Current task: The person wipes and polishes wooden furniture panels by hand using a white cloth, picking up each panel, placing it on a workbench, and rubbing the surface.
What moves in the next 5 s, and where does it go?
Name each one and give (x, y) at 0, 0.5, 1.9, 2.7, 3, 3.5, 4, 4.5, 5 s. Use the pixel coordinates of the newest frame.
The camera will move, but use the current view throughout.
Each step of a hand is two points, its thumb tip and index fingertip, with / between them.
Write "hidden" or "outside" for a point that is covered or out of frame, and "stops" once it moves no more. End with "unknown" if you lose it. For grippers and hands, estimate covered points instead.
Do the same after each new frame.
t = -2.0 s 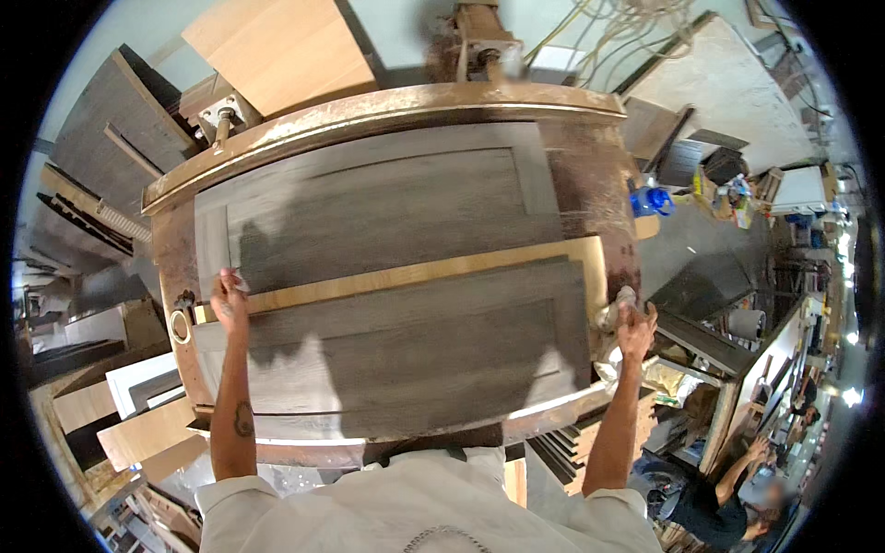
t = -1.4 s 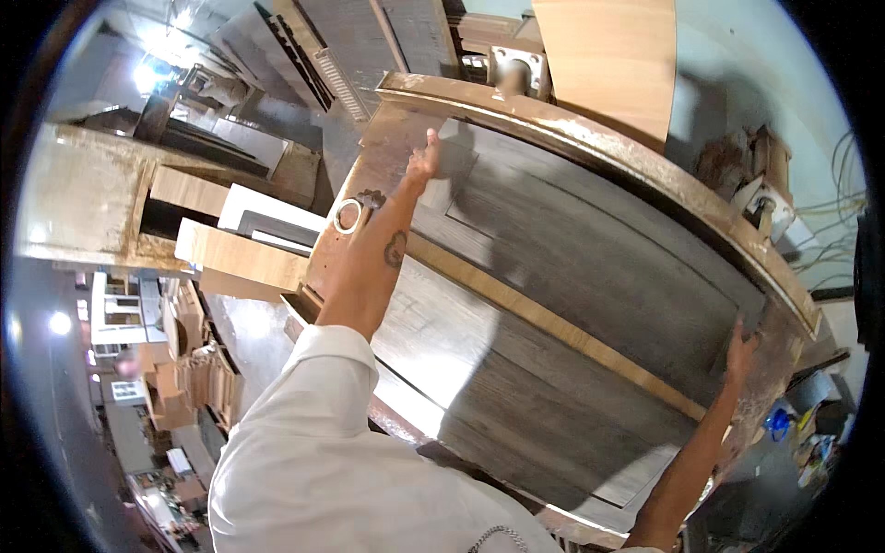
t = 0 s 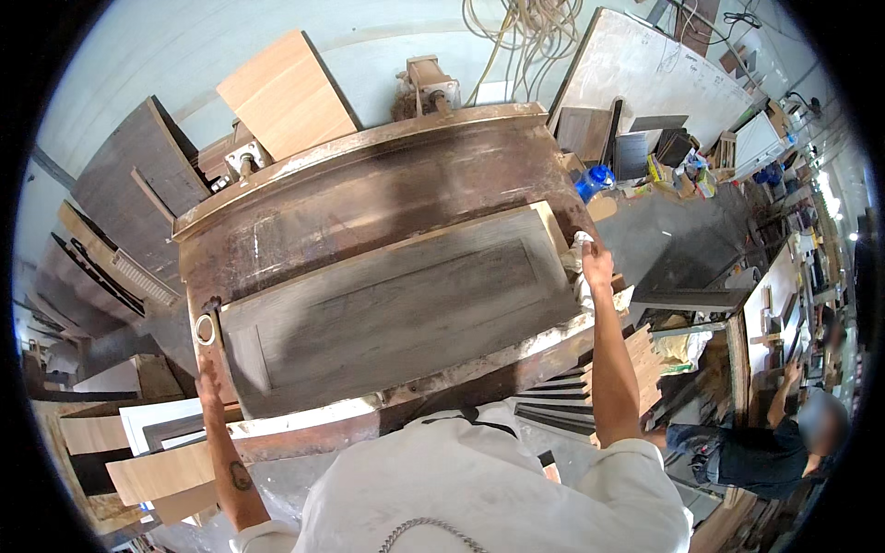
white cloth: (581, 263) (581, 263) (576, 249) (247, 264) (204, 340) (211, 332) (218, 327) (391, 312) (499, 355)
left hand: (202, 362)/(208, 364) (229, 361)/(229, 379) (227, 370)/(222, 380) (226, 365)/(226, 368) (228, 361)/(234, 367) (228, 358)/(238, 363) (231, 362)/(242, 367) (246, 348)/(231, 340) (471, 355)/(470, 347)
right hand: (577, 242)/(579, 245) (553, 266)/(558, 266) (552, 278)/(564, 256) (295, 246)/(295, 218) (236, 338)/(223, 306) (227, 333)/(240, 303) (227, 332)/(240, 303) (404, 306)/(418, 288) (499, 373)/(509, 326)

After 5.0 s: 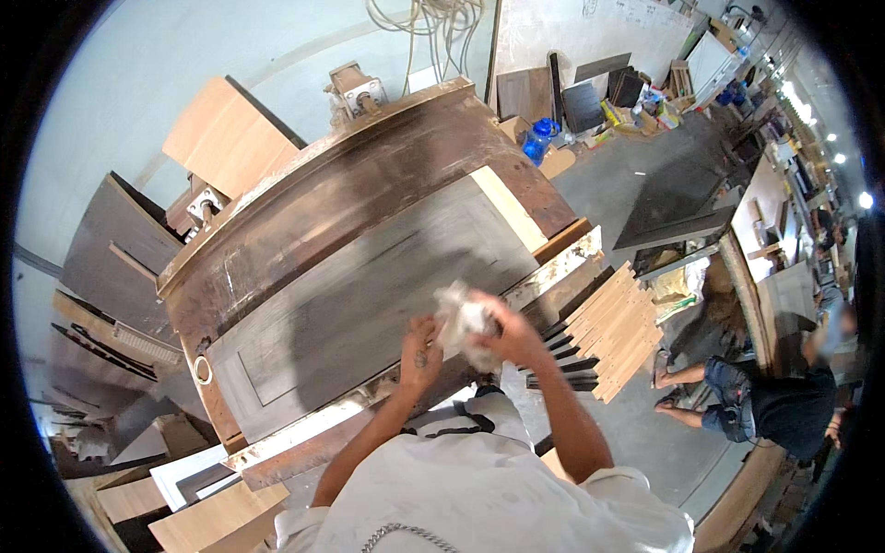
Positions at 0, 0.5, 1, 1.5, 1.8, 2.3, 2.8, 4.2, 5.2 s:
grey wood-grain door panel: hidden hidden hidden (693, 384) (418, 229) (326, 270) (330, 223) (325, 250) (322, 255)
white cloth: (467, 324) (532, 212) stops
left hand: (444, 331)/(444, 324) (478, 371)/(478, 376) (559, 348)/(543, 363) (570, 413)/(593, 365) (429, 376)/(444, 331) (276, 340)/(284, 319) (281, 250)/(305, 250) (236, 291)/(211, 305) (235, 282)/(213, 299)
right hand: (470, 342)/(474, 294) (556, 276)/(562, 263) (632, 359)/(616, 355) (751, 386)/(736, 363) (262, 355)/(259, 259) (587, 232)/(625, 234) (477, 132)/(493, 135) (431, 159)/(445, 145) (430, 158)/(445, 143)

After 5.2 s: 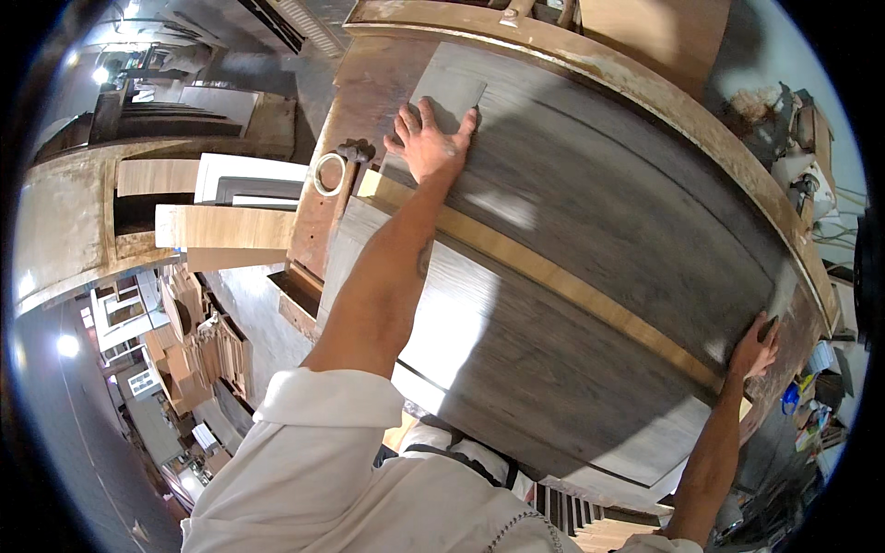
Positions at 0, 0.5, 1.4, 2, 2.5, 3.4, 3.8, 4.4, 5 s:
grey wood-grain door panel: (602, 214) (603, 205) (626, 214) (622, 197) (666, 248) stops
white cloth: (710, 460) (710, 460) (710, 460) (703, 461) (696, 462) (783, 368) (773, 328) (773, 328) (779, 311)
left hand: (475, 119)/(421, 101) (475, 118)/(420, 102) (468, 116)/(416, 97) (464, 114)/(420, 97) (679, 290)/(667, 271) (710, 327)/(736, 293) (710, 328)/(735, 293) (710, 328)/(733, 293) (720, 326)/(733, 286)
right hand: (761, 315)/(777, 321) (761, 316)/(777, 320) (758, 316)/(775, 320) (793, 364)/(786, 359) (717, 487)/(721, 477) (808, 362)/(809, 351) (783, 294)/(795, 287) (774, 281)/(784, 285) (766, 293)/(785, 283)

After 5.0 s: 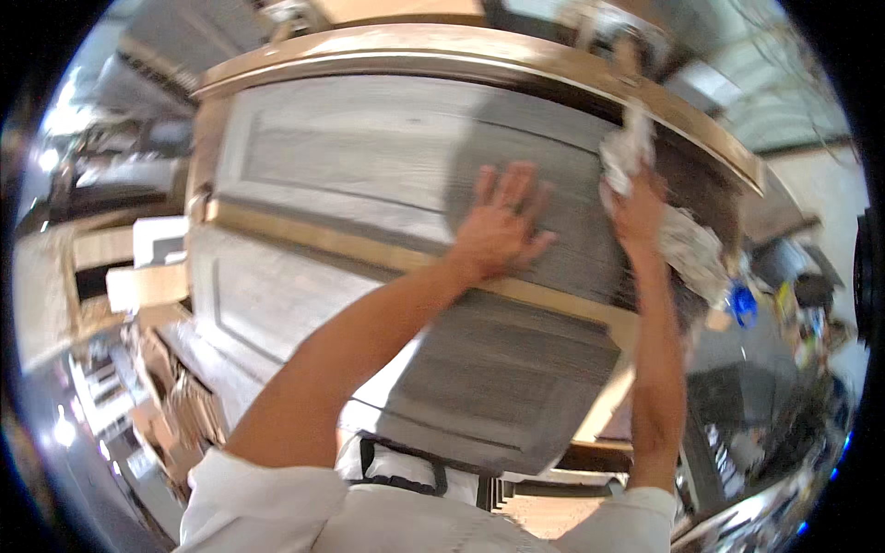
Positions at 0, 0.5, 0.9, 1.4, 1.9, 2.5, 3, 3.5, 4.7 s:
grey wood-grain door panel: (422, 173) (422, 173) (422, 173) (422, 173) (422, 173) (422, 173) (456, 151) (418, 149) (393, 279)
white cloth: (657, 200) (598, 188) (296, 111) (266, 131) (318, 83) (666, 431) (626, 432) (617, 426) (617, 426)
left hand: (549, 236)/(548, 185) (506, 236)/(509, 207) (292, 210)/(294, 201) (284, 218)/(280, 195) (289, 218)/(283, 187) (333, 135)/(324, 131) (445, 114)/(436, 73) (433, 79)/(409, 56) (242, 336)/(260, 346)
right hand: (625, 185)/(646, 163) (578, 173)/(600, 157) (270, 133)/(265, 118) (261, 171)/(258, 157) (296, 110)/(301, 91) (690, 490)/(687, 470) (603, 439)/(624, 440) (667, 427)/(655, 435) (635, 417)/(641, 409)

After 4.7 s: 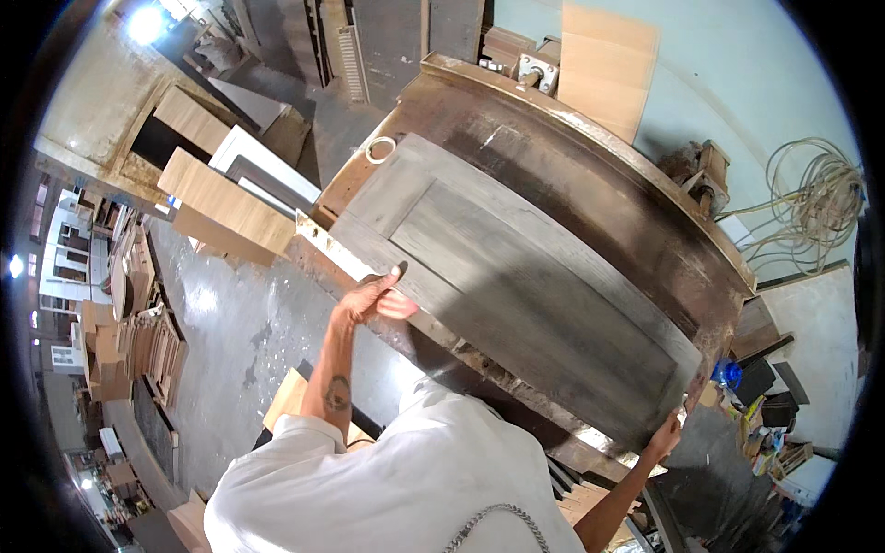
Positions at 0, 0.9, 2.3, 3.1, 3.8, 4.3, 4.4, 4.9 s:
grey wood-grain door panel: (519, 288) (511, 284) (485, 289) (536, 318) stops
white cloth: (662, 418) (662, 418) (662, 418) (662, 418) (657, 420) (644, 423) stops
left hand: (396, 271)/(403, 290) (343, 237)/(337, 215) (362, 256)/(345, 261) (554, 305)/(567, 288) (663, 346)/(658, 322) stops
right hand: (674, 410)/(671, 415) (662, 400)/(661, 406) (411, 163)/(435, 159) (562, 451)/(571, 449) (649, 447)/(649, 454) (625, 422)/(641, 433) (622, 420)/(642, 431) (620, 412)/(635, 425)

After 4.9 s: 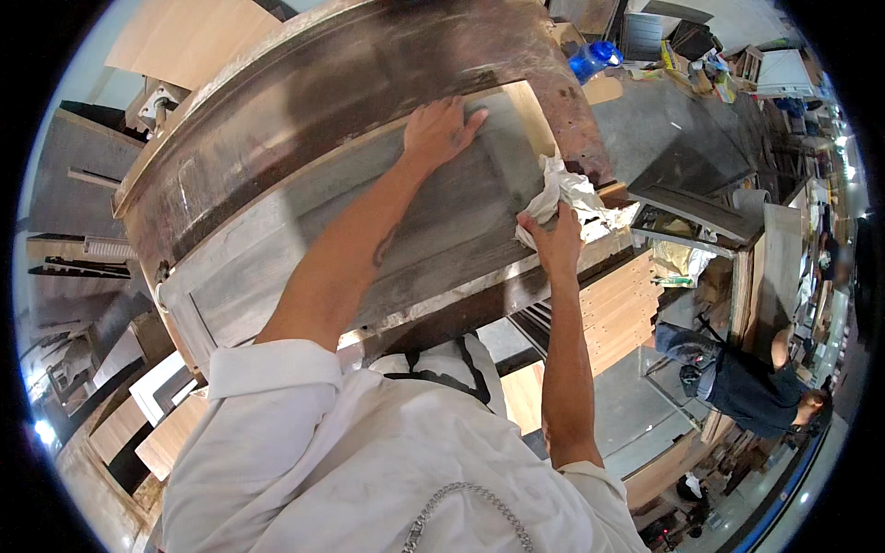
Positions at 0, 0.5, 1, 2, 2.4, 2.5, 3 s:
left hand: (486, 116)/(457, 102) (486, 114)/(457, 104) (485, 113)/(460, 98) (223, 398)/(224, 403) (227, 399)/(231, 398) (228, 398)/(233, 397) (255, 395)/(255, 400)
right hand: (520, 217)/(555, 204) (518, 217)/(558, 209) (544, 193)/(558, 200) (282, 277)/(295, 267) (215, 301)/(231, 295) (211, 308)/(228, 299) (255, 331)/(274, 318)

